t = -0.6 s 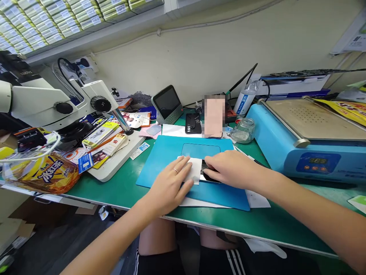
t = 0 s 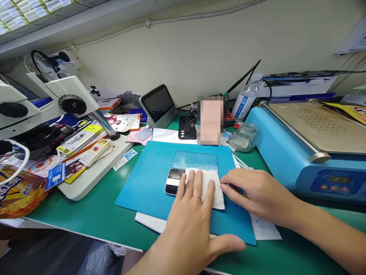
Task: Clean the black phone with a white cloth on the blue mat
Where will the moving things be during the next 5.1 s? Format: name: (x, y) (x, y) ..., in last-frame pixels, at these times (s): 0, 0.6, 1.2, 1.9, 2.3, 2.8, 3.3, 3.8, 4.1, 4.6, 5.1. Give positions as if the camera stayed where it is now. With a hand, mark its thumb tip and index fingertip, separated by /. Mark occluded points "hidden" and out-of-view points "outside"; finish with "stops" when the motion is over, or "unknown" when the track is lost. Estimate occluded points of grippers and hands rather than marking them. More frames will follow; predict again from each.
white cleaning cloth: (206, 188) (180, 183) (181, 184) (194, 190) (189, 181) (182, 191) (213, 196) (217, 189) (186, 193) (215, 192) (203, 189)
left hand: (241, 241)/(216, 180) (204, 217)/(186, 173) (202, 215)/(187, 175) (219, 227)/(198, 180) (223, 215)/(193, 173) (201, 222)/(187, 181) (256, 258)/(224, 191) (260, 246)/(222, 182) (208, 234)/(190, 185) (266, 259)/(225, 186) (236, 232)/(205, 178)
right hand: (222, 186)/(223, 192) (220, 182)/(217, 187) (219, 183)/(215, 186) (217, 184)/(213, 168) (220, 203)/(213, 174) (220, 204)/(213, 175) (222, 207)/(210, 174) (223, 209)/(208, 173) (222, 207)/(209, 174) (220, 201)/(208, 172) (220, 202)/(208, 173)

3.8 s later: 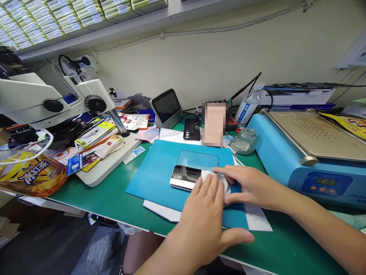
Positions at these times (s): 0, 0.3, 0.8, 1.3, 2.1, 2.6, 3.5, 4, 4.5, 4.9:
white cleaning cloth: (216, 184) (189, 186) (215, 187) (204, 184) (212, 187) (185, 178) (206, 180) (184, 183) (208, 183) (181, 182)
left hand: (251, 232)/(222, 179) (207, 222)/(193, 180) (255, 242)/(224, 182) (231, 220)/(207, 175) (248, 236)/(217, 180) (207, 204)/(186, 171) (235, 212)/(208, 171) (196, 207)/(191, 177) (236, 215)/(214, 176) (194, 203)/(186, 173)
right hand: (221, 202)/(210, 171) (220, 200)/(210, 173) (219, 195)/(209, 170) stops

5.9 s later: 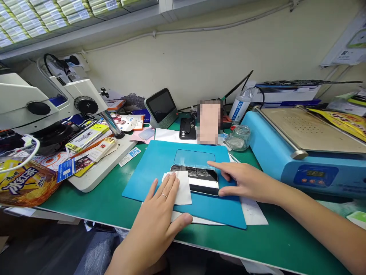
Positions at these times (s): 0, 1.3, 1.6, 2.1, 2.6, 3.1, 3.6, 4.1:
white cleaning cloth: (177, 187) (207, 195) (178, 184) (210, 180) (179, 183) (210, 193) (199, 177) (175, 183)
left hand: (190, 214)/(182, 179) (229, 233)/(211, 187) (188, 204)/(181, 175) (238, 207)/(214, 173) (194, 207)/(183, 176) (238, 233)/(217, 186) (229, 208)/(202, 169) (191, 208)/(179, 174)

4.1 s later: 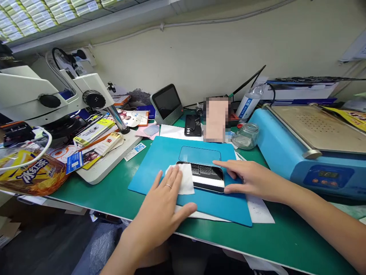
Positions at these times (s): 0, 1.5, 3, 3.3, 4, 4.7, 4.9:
white cleaning cloth: (180, 179) (196, 186) (207, 178) (215, 186) (218, 182) (202, 173) (215, 183)
left hand: (196, 204)/(184, 171) (215, 220)/(199, 178) (247, 215)/(210, 168) (249, 233)/(223, 180) (257, 218)/(226, 173) (230, 200)/(203, 166) (256, 227)/(223, 177)

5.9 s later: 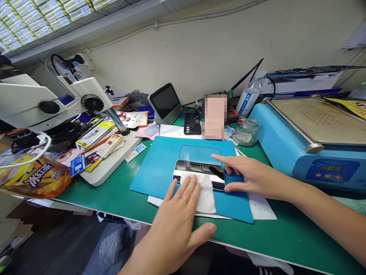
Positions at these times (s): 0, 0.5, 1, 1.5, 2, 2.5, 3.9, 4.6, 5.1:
white cleaning cloth: (199, 192) (215, 175) (180, 180) (164, 170) (165, 167) stops
clear glass screen protector: (200, 154) (200, 154) (200, 154) (200, 154) (200, 154) (199, 154) (200, 138) (199, 170) (199, 171)
left hand: (215, 226)/(204, 184) (243, 202)/(214, 166) (192, 202)/(183, 173) (154, 169)/(163, 171) (188, 146)/(189, 146) (193, 148)/(190, 148) (181, 136)/(183, 140) (193, 187)/(200, 164) (192, 186)/(200, 165)
right hand: (222, 188)/(209, 156) (222, 186)/(209, 155) (222, 187)/(209, 157) (221, 165)/(212, 150) (209, 152)/(208, 141) (204, 151)/(210, 150) (223, 136)/(218, 140) (206, 173)/(203, 162) (205, 177)/(202, 164)

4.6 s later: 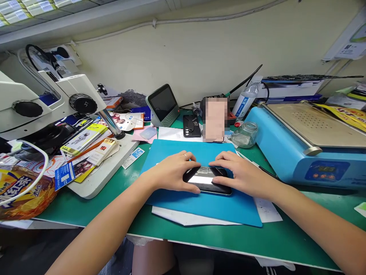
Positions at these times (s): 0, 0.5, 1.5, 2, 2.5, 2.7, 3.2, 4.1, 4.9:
clear glass screen protector: (206, 176) (206, 177) (206, 178) (205, 170) (214, 160) (215, 160) (207, 177) stops
left hand: (199, 193)/(204, 168) (199, 192)/(204, 170) (198, 196)/(203, 169) (197, 176)/(201, 160) (187, 161)/(190, 160) (197, 164)/(194, 149) (201, 191)/(206, 167) (200, 190)/(202, 170) (200, 191)/(202, 170)
right hand: (212, 178)/(207, 166) (212, 182)/(206, 168) (216, 195)/(203, 173) (220, 170)/(212, 172) (227, 147)/(222, 157) (228, 146)/(225, 159) (213, 165)/(212, 171) (216, 194)/(203, 169) (216, 169)/(216, 170)

